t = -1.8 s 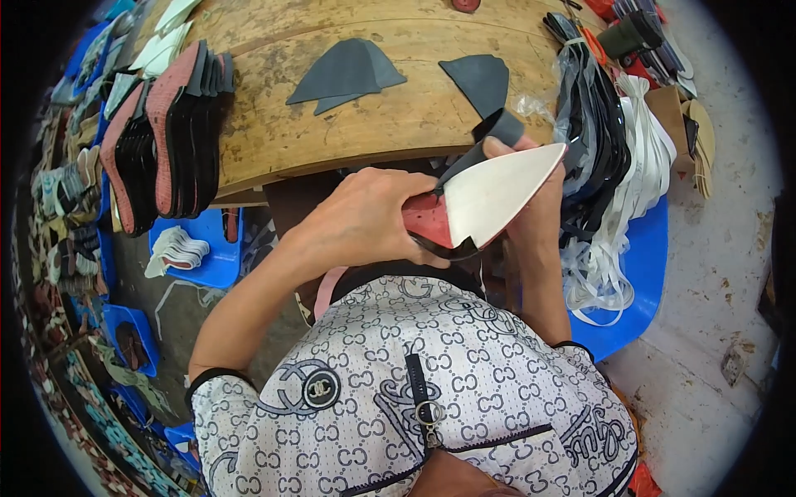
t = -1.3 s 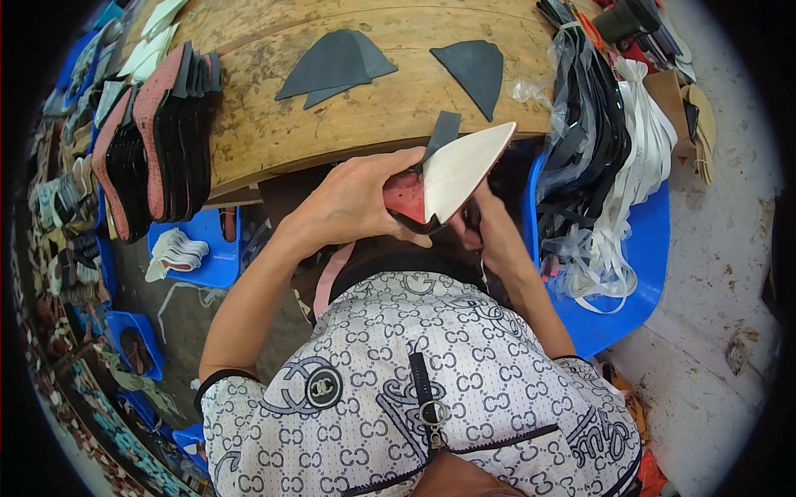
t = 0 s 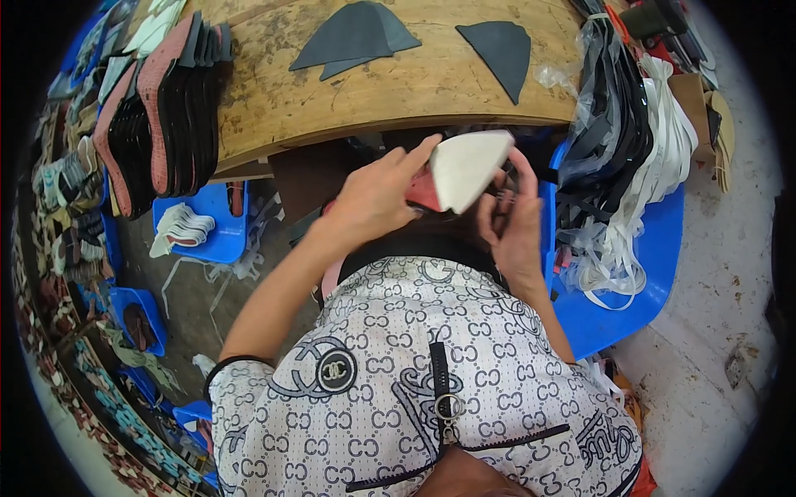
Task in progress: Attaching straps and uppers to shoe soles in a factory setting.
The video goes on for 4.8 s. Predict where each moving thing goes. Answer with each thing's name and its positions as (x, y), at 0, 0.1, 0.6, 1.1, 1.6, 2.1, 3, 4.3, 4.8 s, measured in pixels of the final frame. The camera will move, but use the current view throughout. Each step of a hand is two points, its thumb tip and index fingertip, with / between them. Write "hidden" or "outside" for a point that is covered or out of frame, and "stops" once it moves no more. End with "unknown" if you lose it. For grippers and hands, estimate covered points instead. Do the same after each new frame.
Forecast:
pink insole with cream toe and black edging: (443, 183) (457, 175) (426, 192) (411, 193) (410, 191) (400, 186) (343, 34) (392, 68) (360, 76)
black thread snips: (502, 195) hidden hidden hidden hidden hidden (433, 135) (473, 132) (479, 96)
left hand: (417, 216)/(431, 143) (418, 198)/(443, 131) (400, 191)/(418, 226) (388, 180)/(397, 196) (394, 177)/(394, 178) (386, 161)/(389, 174) (318, 42)/(348, 47) (394, 96)/(418, 88) (331, 16)/(370, 2)
right hand: (511, 184)/(512, 153) (477, 168)/(488, 136) (469, 149)/(457, 148) (449, 150)/(431, 149) (442, 155)/(417, 145) (431, 141)/(402, 131) (410, 122)/(410, 131) (454, 119)/(437, 141) (378, 108)/(391, 122)

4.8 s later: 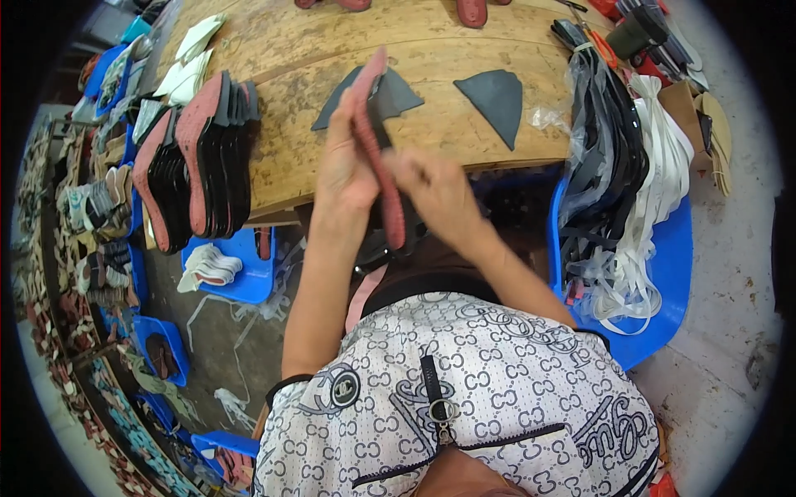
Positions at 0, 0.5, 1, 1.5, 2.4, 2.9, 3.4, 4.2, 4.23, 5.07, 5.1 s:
pink insole with cream toe and black edging: (372, 139) (359, 154) (430, 157) (459, 146) (473, 128) (402, 207) (396, 205) (395, 205) (396, 201) (405, 218) (408, 218)
black thread snips: (477, 145) (481, 119) (473, 139) (586, 82) (621, 90) (473, 181) (453, 169) (457, 172) (456, 169) (450, 177) (451, 177)
dark gray triangular toe cover: (494, 101) (476, 97) (471, 104) (542, 59) (573, 57) (424, 161) (378, 148) (397, 167) (398, 164) (405, 187) (406, 188)
left hand: (343, 89)/(375, 69) (345, 153)/(355, 146) (404, 139)/(424, 130) (441, 116)/(455, 112) (457, 93)/(466, 93) (406, 170)/(408, 160) (381, 213)/(395, 198) (379, 212)/(392, 201) (381, 210)/(392, 198) (362, 194)/(392, 185) (363, 196)/(392, 188)
right hand: (388, 168)/(401, 179) (482, 128)/(486, 108) (478, 142)/(478, 129) (569, 65)/(568, 71) (585, 67)/(582, 67) (467, 151)/(459, 152) (437, 145)/(429, 162) (436, 153)/(429, 166) (436, 151)/(429, 165) (430, 173)/(434, 185) (431, 175)/(436, 187)

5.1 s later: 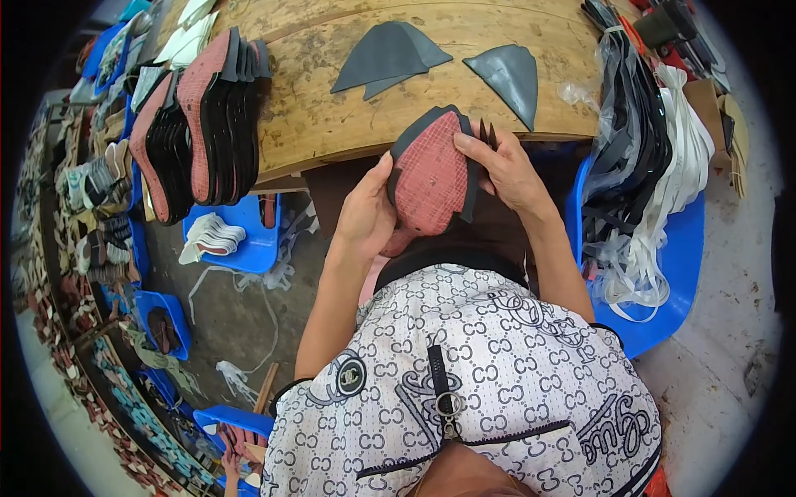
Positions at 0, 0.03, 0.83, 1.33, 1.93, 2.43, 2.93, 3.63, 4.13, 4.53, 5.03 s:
pink insole with cream toe and black edging: (429, 184) (432, 184) (429, 191) (429, 184) (432, 190) (432, 202) (436, 197) (191, 98) hidden hidden hidden
black thread snips: (488, 142) (489, 142) (484, 150) (482, 147) (482, 153) (491, 168) (495, 162) (551, 54) stops
dark gray triangular toe cover: (430, 152) (432, 152) (428, 161) (428, 157) (432, 164) (437, 177) (440, 178) hidden hidden hidden hidden
large stack of pink and black insoles: (221, 116) (221, 116) (221, 116) (221, 116) (221, 116) (221, 116) (221, 116) (230, 117) (230, 122) (275, 93) (258, 93)
left hand: (383, 157)/(414, 149) (383, 159)/(414, 152) (387, 172)/(405, 167) (398, 187)/(388, 178) (402, 183)/(408, 184) (398, 184)/(399, 195) (423, 207)/(391, 174) (222, 127)/(199, 126) (219, 121)/(201, 100) (251, 95)/(257, 85) (248, 108)/(203, 92)
right hand: (459, 137)/(462, 151) (460, 139)/(463, 153) (455, 149)/(456, 163) (457, 144)/(451, 153) (457, 152)/(452, 158) (466, 168)/(454, 170) (474, 159)/(463, 160) (424, 75)/(419, 74) (251, 106)/(252, 105) (291, 96)/(304, 80) (275, 102)/(277, 89)

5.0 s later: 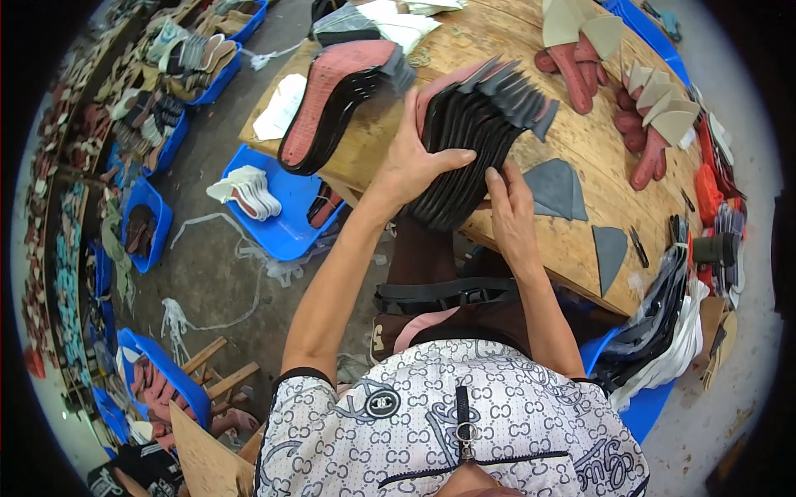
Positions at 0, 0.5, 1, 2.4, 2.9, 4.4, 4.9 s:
large stack of pink and black insoles: (470, 139) (280, 77) (481, 165) (472, 147) stops
stack of pink and black insoles: (336, 99) (336, 99) (336, 99) (334, 92) (335, 88) (350, 114) (400, 136)
left hand: (468, 151)/(426, 90) (289, 68)/(228, 37) (482, 139)/(459, 113) (344, 126)/(300, 106) (342, 125)/(300, 104) (343, 98)/(360, 107) (368, 104)/(383, 98)
right hand: (490, 166)/(486, 151) (316, 88)/(322, 71) (508, 158)/(525, 170) (333, 82)/(344, 59) (339, 95)/(354, 51) (416, 174)/(427, 159) (455, 202)/(456, 191)

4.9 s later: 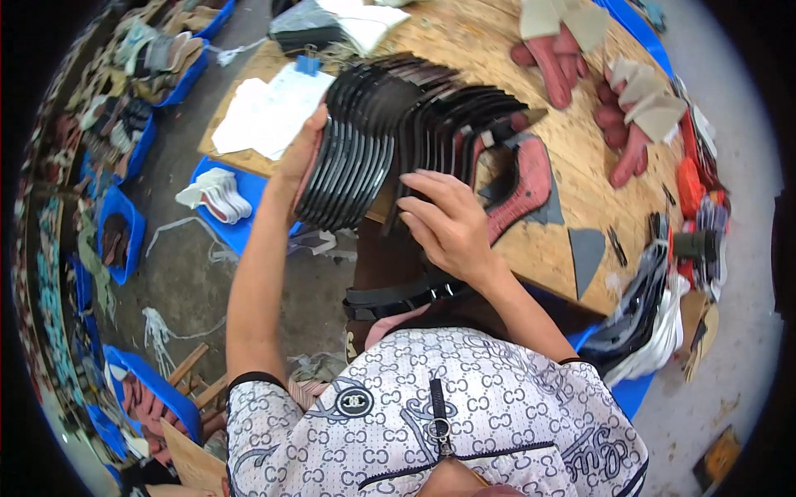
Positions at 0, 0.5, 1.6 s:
stack of pink and black insoles: (358, 143) (358, 139) (371, 179)
left hand: (322, 111)/(340, 101) (331, 119)/(322, 113) (353, 137)/(342, 135)
right hand: (416, 215)/(416, 205) (512, 212)/(507, 214) (386, 55)/(396, 55)

